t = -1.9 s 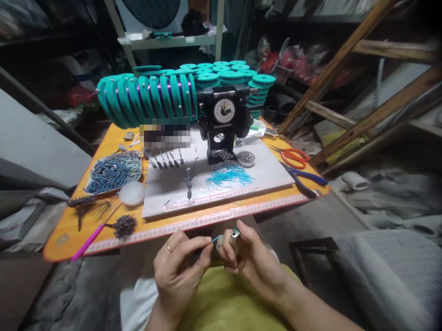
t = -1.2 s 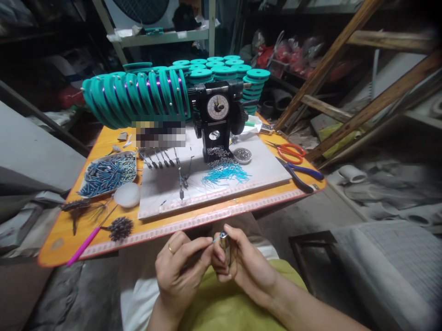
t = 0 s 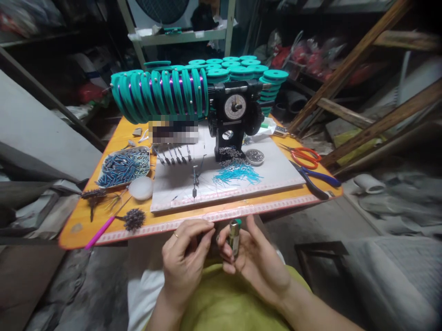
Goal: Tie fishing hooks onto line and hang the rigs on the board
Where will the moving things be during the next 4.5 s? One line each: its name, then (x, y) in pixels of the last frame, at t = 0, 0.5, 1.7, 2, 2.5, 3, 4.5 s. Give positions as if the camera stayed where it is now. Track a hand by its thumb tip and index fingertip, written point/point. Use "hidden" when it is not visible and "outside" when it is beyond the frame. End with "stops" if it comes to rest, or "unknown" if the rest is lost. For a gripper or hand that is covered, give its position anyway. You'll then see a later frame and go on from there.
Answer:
green lighter: (235, 237) (231, 242) (273, 171) stops
fishing line rig with blue sleeve: (215, 229) (220, 235) (214, 224) (212, 224) (206, 219) (215, 223) (214, 229)
left hand: (210, 232)/(212, 229) (213, 240)/(214, 238) (212, 228)/(203, 223) (213, 227)/(206, 221) (207, 220)/(204, 223) (214, 222)/(212, 221) (212, 229)/(212, 230)
right hand: (242, 216)/(222, 243) (230, 224)/(225, 257) (228, 222)/(220, 207) (213, 247)/(206, 240) (213, 224)/(209, 221) (217, 221)/(214, 221) (213, 224)/(209, 229)

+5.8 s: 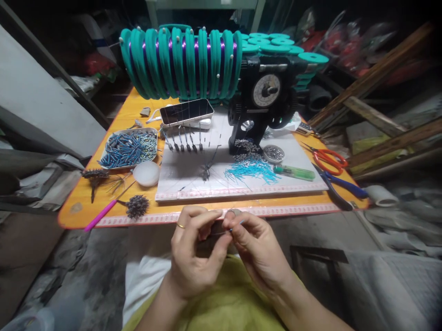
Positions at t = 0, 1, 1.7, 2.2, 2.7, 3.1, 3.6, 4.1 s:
left hand: (223, 234)/(221, 218) (222, 229)/(225, 232) (225, 233)/(228, 235) (222, 229)/(227, 229) (217, 227)/(219, 228) (216, 228)/(220, 226) stops
right hand: (229, 227)/(224, 230) (228, 235)/(225, 227) (229, 234)/(225, 230) (274, 179)/(266, 169) (279, 148)/(275, 147) (250, 221)/(244, 211) (239, 232)/(236, 218) (231, 237)/(230, 219)

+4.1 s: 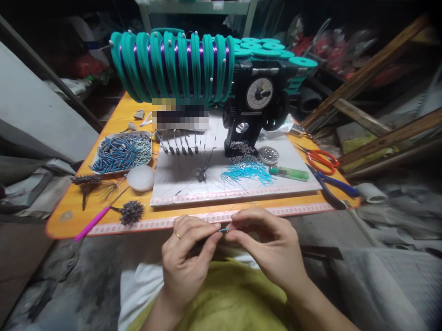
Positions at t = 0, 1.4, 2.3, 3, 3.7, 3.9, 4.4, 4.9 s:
fishing line rig with blue sleeve: (223, 230) (202, 196) (219, 194) (217, 194) (215, 195) (215, 195) (214, 219) (211, 222)
left hand: (216, 235)/(219, 230) (189, 203)/(196, 195) (194, 201)/(200, 195) (192, 203)/(197, 197) (189, 204)/(194, 198) (188, 204)/(195, 198) (199, 219)/(209, 217) (211, 221)/(208, 217)
right hand: (228, 241)/(227, 222) (219, 207)/(212, 191) (246, 213)/(241, 192) (245, 214)/(241, 192) (243, 215)/(239, 192) (243, 214)/(240, 191) (224, 226)/(221, 209) (219, 229)/(216, 219)

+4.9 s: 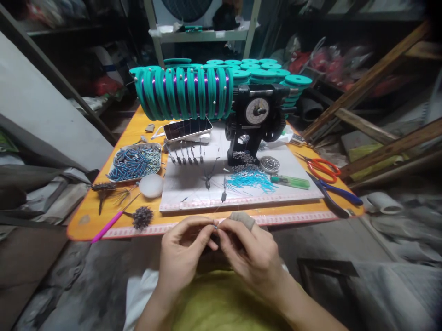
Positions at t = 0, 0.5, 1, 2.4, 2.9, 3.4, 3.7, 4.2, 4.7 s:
fishing line rig with blue sleeve: (215, 227) (214, 226) (210, 229) (213, 241) (233, 238) (217, 230) (218, 223) (222, 236) (227, 236)
left hand: (216, 225)/(212, 223) (210, 232)/(203, 224) (211, 230)/(201, 223) (218, 243)/(212, 248) (236, 241)/(228, 249) (214, 233)/(212, 242) (212, 234)/(217, 232) (224, 234)/(216, 241) (219, 236)/(224, 239)
right hand: (223, 233)/(219, 224) (222, 230)/(217, 223) (220, 229)/(212, 225) (239, 267)/(228, 248) (269, 248)/(255, 239) (222, 231)/(211, 222) (223, 217)/(215, 209) (227, 244)/(223, 237) (230, 244)/(223, 231)

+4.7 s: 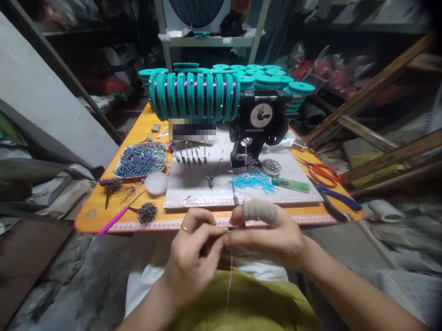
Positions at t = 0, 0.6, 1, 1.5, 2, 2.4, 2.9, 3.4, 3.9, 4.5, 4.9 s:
fishing line rig with blue sleeve: (229, 233) (234, 231) (233, 236) (253, 240) (256, 240) (259, 244) (235, 237) (234, 228) (229, 238) (235, 229) (232, 241)
left hand: (221, 232)/(226, 235) (230, 237)/(232, 243) (235, 235)/(229, 246) (258, 240)/(253, 247) (262, 239)/(257, 245) (263, 244)/(251, 256) (230, 244)/(238, 249) (227, 245)/(235, 245) (232, 237)/(224, 247) (231, 245)/(238, 245) (234, 241)/(224, 251)
right hand: (232, 240)/(226, 229) (232, 217)/(224, 207) (234, 247)/(232, 245) (264, 248)/(256, 236) (268, 250)/(263, 242) (281, 259)/(273, 249) (252, 249)/(242, 240) (234, 219)/(225, 210) (229, 253)/(229, 237) (236, 218)/(228, 219) (237, 251)/(242, 239)

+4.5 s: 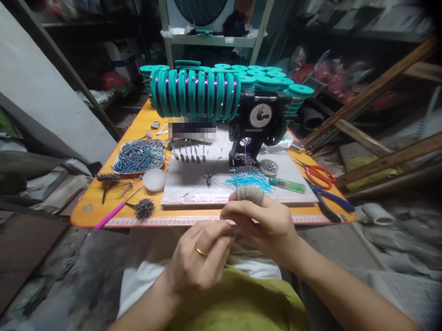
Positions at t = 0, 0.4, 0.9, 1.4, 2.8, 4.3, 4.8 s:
fishing line rig with blue sleeve: (231, 226) (228, 238) (228, 238) (232, 236) (229, 232) (231, 240) (234, 234)
left hand: (227, 242)/(234, 242) (230, 237)/(220, 248) (230, 238)/(220, 247) (233, 234)/(226, 246) (226, 235)/(229, 241) (233, 236)/(223, 248) (229, 245)/(237, 248)
right hand: (233, 215)/(225, 216) (233, 248)/(238, 236) (233, 248)/(235, 248) (233, 256)/(228, 240) (236, 234)/(229, 232) (235, 251)/(234, 246) (236, 219)/(228, 219)

